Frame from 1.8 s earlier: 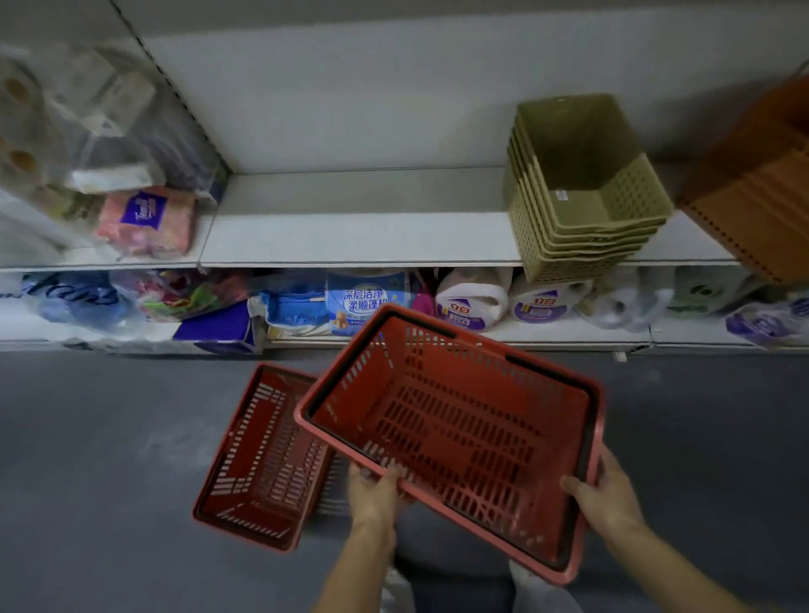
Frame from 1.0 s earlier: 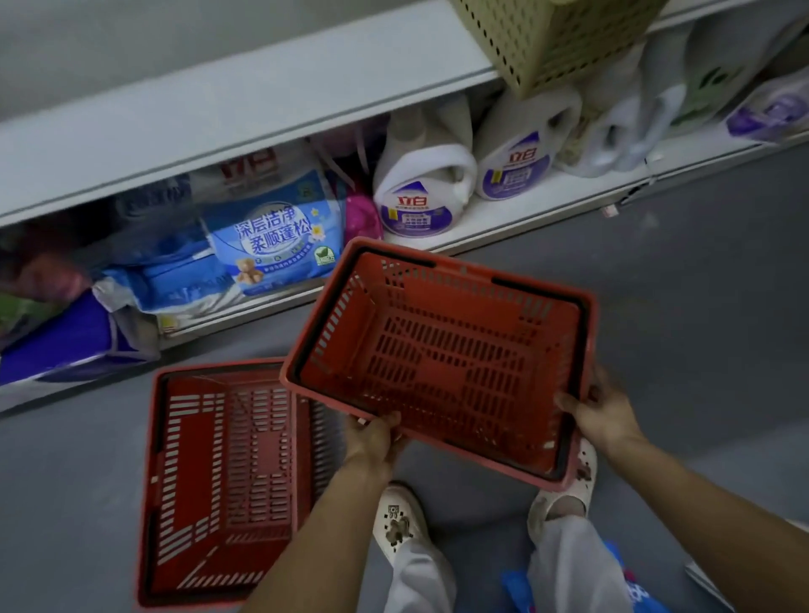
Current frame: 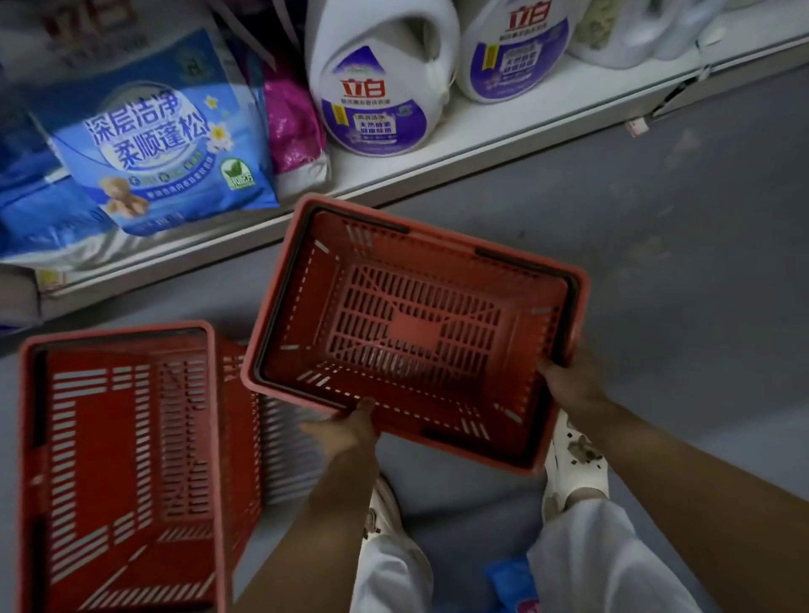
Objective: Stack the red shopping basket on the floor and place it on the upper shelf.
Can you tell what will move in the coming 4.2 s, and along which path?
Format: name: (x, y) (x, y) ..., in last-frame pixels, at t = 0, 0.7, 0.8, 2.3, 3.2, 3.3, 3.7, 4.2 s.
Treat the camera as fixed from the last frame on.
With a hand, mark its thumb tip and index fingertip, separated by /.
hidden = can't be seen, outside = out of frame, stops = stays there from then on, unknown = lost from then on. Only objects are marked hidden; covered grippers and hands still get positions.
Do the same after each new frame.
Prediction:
red shopping basket: (415, 332) (402, 347) (378, 352) outside (34, 529) (41, 529) (108, 489) (94, 506)
left hand: (374, 404)/(338, 405) (371, 483)/(361, 470) (356, 517)/(339, 499) outside (130, 504)/(148, 500) (137, 522)/(144, 526) (187, 516)/(224, 523) (178, 531)/(183, 555)
right hand: (535, 358)/(536, 342) (630, 300)/(628, 262) (650, 288)/(646, 246) outside (44, 378)/(4, 377) (60, 380)/(24, 372) (130, 363)/(97, 331) (128, 353)/(79, 342)

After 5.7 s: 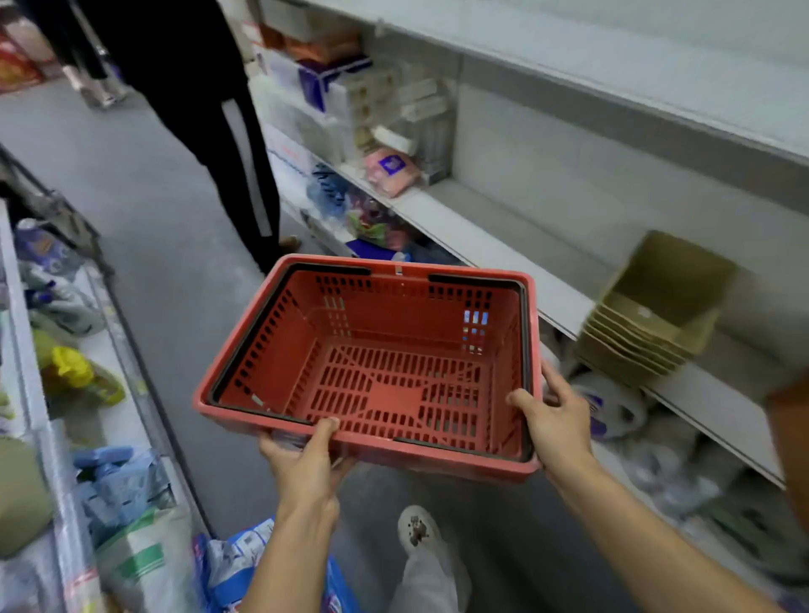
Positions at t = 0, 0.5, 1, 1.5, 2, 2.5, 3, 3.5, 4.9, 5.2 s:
red shopping basket: (379, 364) (596, 465) outside hidden hidden hidden hidden hidden hidden hidden
left hand: (336, 427)/(284, 414) (479, 479)/(400, 436) (719, 438)/(565, 367) outside unknown
right hand: (519, 403)/(540, 358) outside outside unknown

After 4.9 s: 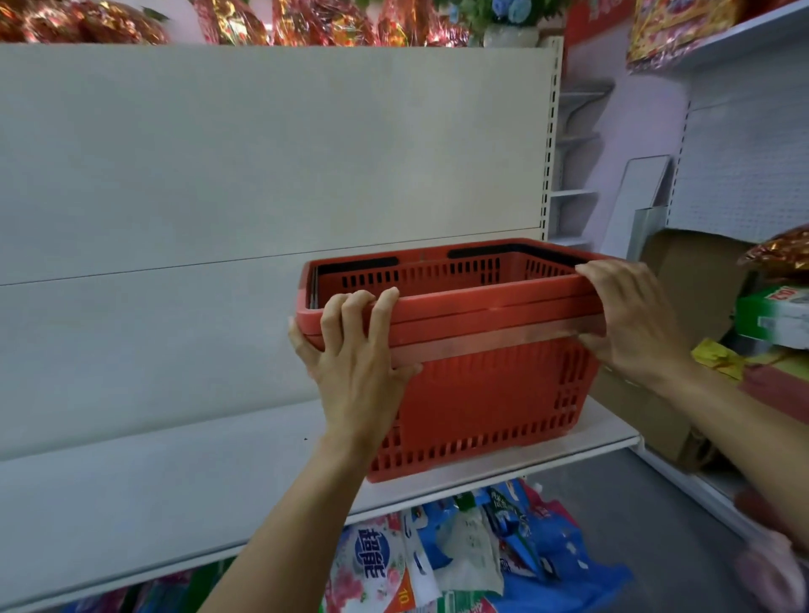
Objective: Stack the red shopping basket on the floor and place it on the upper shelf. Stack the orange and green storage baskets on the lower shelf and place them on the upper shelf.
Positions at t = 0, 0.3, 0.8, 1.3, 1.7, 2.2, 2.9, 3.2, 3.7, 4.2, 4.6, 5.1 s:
red shopping basket: (458, 293) (468, 296) (370, 319) stops
red shopping basket: (480, 394) (480, 394) (447, 412) stops
stack of orange storage baskets: outside outside outside outside outside outside outside outside hidden outside outside (66, 544)
left hand: (417, 374)/(384, 293) (415, 371)/(385, 290) (276, 594)/(253, 530) outside outside outside outside outside unknown
right hand: (569, 332)/(582, 274) (562, 347)/(578, 273) (370, 563)/(369, 500) outside outside outside outside outside outside outside (92, 562)/(126, 518) (125, 561)/(213, 424)

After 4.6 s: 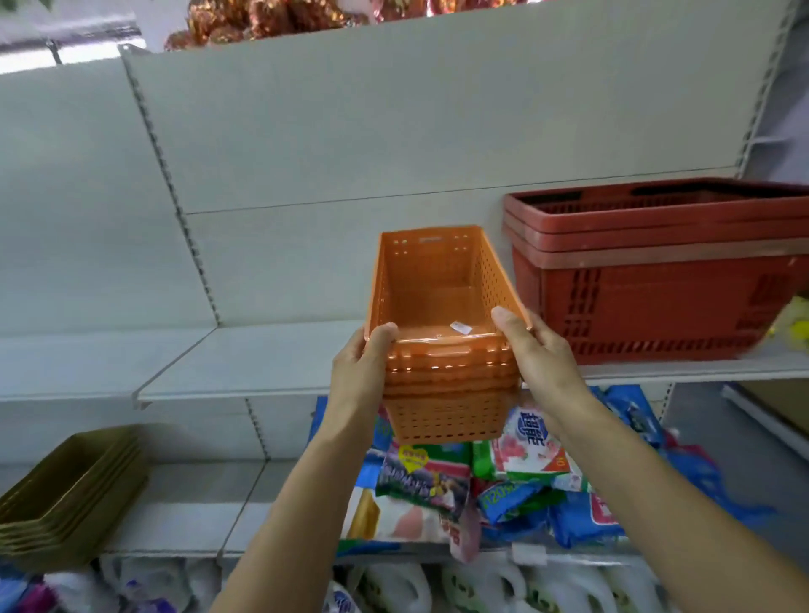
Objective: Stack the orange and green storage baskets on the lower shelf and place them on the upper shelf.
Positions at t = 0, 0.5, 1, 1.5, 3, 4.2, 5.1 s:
stack of orange storage baskets: (442, 331) (451, 329) (465, 303) stops
stack of green storage baskets: (69, 495) (69, 495) (69, 495) (69, 495) (69, 495) (29, 521) outside
left hand: (391, 327)/(406, 336) (433, 322)/(389, 275) (452, 288)/(416, 255) (408, 407)/(391, 377) outside outside outside
right hand: (497, 307)/(489, 302) (467, 336)/(518, 267) (499, 311)/(502, 251) (457, 413)/(457, 374) (23, 518)/(52, 497) outside outside

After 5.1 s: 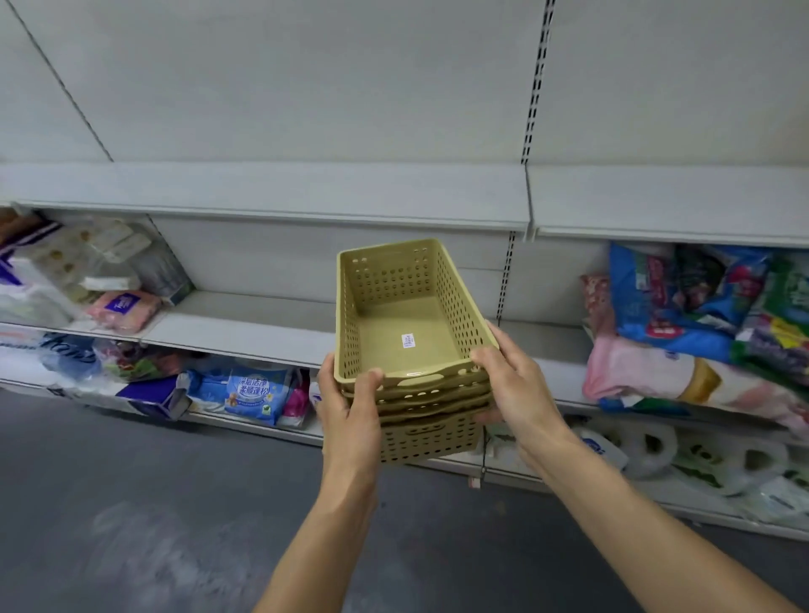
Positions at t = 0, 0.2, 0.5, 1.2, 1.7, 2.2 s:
stack of green storage baskets: (411, 348) (469, 320) (614, 250) outside outside outside
left hand: (380, 367)/(344, 341) (473, 361)/(419, 322) (683, 290)/(610, 239) outside outside outside
right hand: (479, 348)/(468, 310) (576, 330)/(565, 284) (790, 272)/(791, 227) outside outside outside

